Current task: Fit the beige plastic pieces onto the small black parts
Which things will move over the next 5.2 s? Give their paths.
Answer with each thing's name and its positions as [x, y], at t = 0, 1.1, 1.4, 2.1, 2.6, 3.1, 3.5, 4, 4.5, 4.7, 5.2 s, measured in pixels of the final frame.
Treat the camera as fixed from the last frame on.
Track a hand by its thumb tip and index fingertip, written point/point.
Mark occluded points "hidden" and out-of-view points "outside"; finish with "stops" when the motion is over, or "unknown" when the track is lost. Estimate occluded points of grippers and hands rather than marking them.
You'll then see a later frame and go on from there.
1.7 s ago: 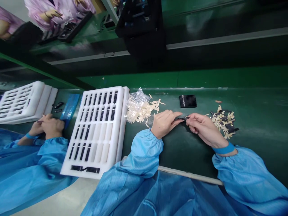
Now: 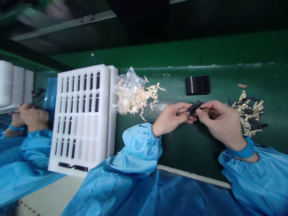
left hand: [196, 114]/[196, 109] [196, 113]/[196, 108] [196, 114]/[196, 109] [198, 114]/[193, 112] [195, 106]/[191, 106] [193, 113]/[189, 111] [194, 112]/[188, 110] [194, 115]/[191, 112] [194, 115]/[192, 111] [193, 114]/[193, 109] [200, 112]/[192, 110]
right hand: [197, 111]/[199, 110] [197, 111]/[199, 112] [197, 111]/[199, 112] [197, 111]/[201, 112] [211, 104]/[211, 104] [198, 110]/[197, 113] [198, 110]/[200, 101] [200, 111]/[202, 113] [200, 112]/[202, 114] [200, 111]/[201, 112] [209, 107]/[210, 103]

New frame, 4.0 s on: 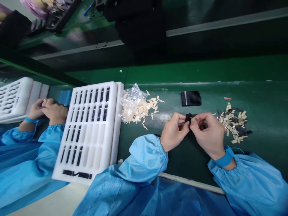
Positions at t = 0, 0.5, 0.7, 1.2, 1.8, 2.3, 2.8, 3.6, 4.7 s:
small flat black part: [188, 118] [188, 118] [189, 118] [190, 117] [190, 119] [188, 125] [186, 125] [188, 126] [185, 125]
right hand: [193, 120]/[195, 121] [194, 120]/[195, 122] [193, 120]/[195, 120] [200, 116]/[201, 113] [194, 118]/[197, 121] [196, 122]/[194, 121] [201, 117]/[201, 120] [199, 117]/[201, 120] [196, 116]/[183, 122]

